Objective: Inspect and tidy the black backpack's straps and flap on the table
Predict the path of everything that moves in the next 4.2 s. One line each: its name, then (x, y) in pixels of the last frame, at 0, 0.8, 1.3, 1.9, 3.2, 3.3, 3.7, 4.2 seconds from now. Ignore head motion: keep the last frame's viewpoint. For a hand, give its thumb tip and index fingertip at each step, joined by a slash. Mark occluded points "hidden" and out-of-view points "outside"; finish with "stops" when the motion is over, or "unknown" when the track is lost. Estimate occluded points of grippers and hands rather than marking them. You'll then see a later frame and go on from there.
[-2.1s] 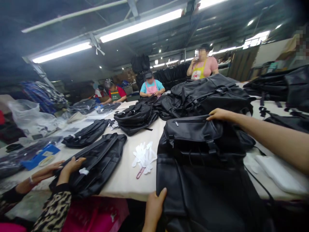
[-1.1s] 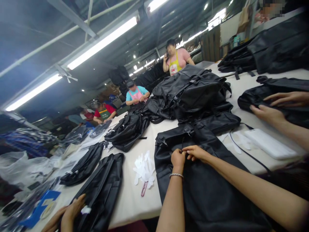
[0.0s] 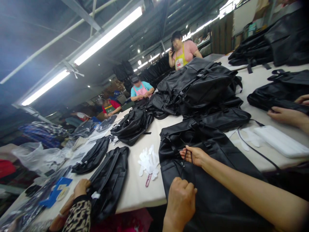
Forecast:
black backpack with buckled flap: (205, 177) (205, 179) (204, 177) (207, 175) (205, 170) (205, 171) (205, 170) (191, 154)
left hand: (193, 190)/(193, 195) (210, 215)/(212, 224) (203, 218)/(199, 213) (184, 139)/(187, 143) (184, 138)/(186, 139) stops
right hand: (185, 147)/(184, 149) (181, 134)/(179, 137) (184, 141)/(182, 142) (186, 149)/(185, 152) (189, 146)/(189, 144) (188, 148)/(188, 146) (190, 151)/(191, 156) (189, 150)/(192, 155)

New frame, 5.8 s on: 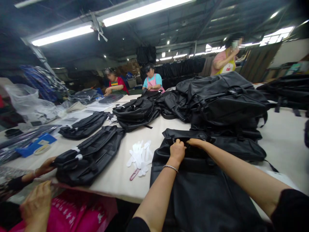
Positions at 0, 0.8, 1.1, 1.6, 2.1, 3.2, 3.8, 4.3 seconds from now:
black backpack with buckled flap: (200, 184) (185, 154) (183, 147) (193, 179) (197, 180) (194, 179) (197, 181) (194, 176)
left hand: (186, 148)/(183, 146) (180, 147)/(181, 144) (182, 148)/(181, 143) (183, 147)/(182, 142) (198, 145)/(197, 137) unknown
right hand: (186, 140)/(187, 144) (185, 141)/(183, 140) (188, 151)/(185, 145) (201, 148)/(196, 146) (208, 145)/(207, 143) (208, 140)/(209, 144) (208, 142)/(209, 145) (201, 148)/(203, 150)

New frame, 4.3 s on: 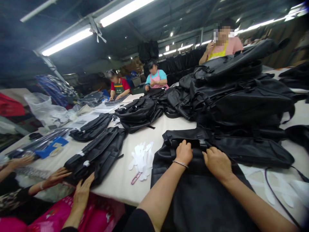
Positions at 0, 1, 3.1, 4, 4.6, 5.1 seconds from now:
black backpack with buckled flap: (198, 186) (205, 196) (206, 197) (208, 200) (205, 195) (203, 199)
left hand: (190, 150)/(189, 146) (172, 145)/(176, 149) (173, 139)/(176, 143) (177, 150)/(175, 150) (174, 140)/(176, 142) (173, 142)/(173, 142)
right hand: (206, 153)/(209, 155) (173, 160)/(178, 162) (178, 188)/(181, 198) (180, 198)/(184, 204) (175, 173)/(175, 179) (176, 181)/(176, 188)

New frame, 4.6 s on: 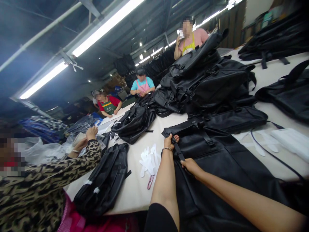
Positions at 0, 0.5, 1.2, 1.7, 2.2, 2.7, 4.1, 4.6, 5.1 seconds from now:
black backpack with buckled flap: (212, 171) (212, 175) (214, 180) (212, 170) (212, 172) (213, 173) (217, 174) stops
left hand: (172, 135)/(174, 136) (172, 137)/(172, 137) (181, 133)/(181, 135) (199, 123)/(202, 128) (197, 123)/(200, 126) (199, 126)/(204, 130) (202, 131)/(203, 135) (205, 134)/(204, 137) unknown
right hand: (182, 162)/(183, 167) (184, 168)/(186, 174) (208, 144)/(215, 143) (214, 148)/(217, 147) (233, 169)/(234, 169) (220, 154)/(220, 155) (226, 169)/(233, 177) (227, 169)/(232, 176) (213, 132)/(214, 133)

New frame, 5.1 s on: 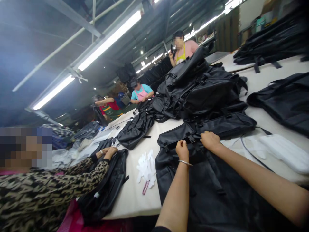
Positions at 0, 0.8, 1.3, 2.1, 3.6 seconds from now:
black backpack with buckled flap: (203, 179) (197, 175) (195, 174) (198, 175) (199, 181)
right hand: (201, 140)/(202, 140) (192, 134)/(198, 136) (198, 140)/(202, 138) (193, 133)/(194, 135) (216, 177)/(208, 167)

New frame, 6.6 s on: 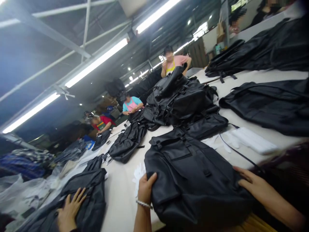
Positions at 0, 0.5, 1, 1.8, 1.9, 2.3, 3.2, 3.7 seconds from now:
black backpack with buckled flap: (191, 177) (189, 170) (207, 169) (214, 172) (214, 169) (204, 175) (195, 184) (192, 192)
left hand: (156, 169)/(154, 165) (185, 118)/(180, 124) (262, 164)/(253, 164) (175, 191)/(173, 196) (176, 192)/(174, 197) (168, 190)/(164, 189) (192, 219)/(196, 213) (170, 187)/(171, 178)

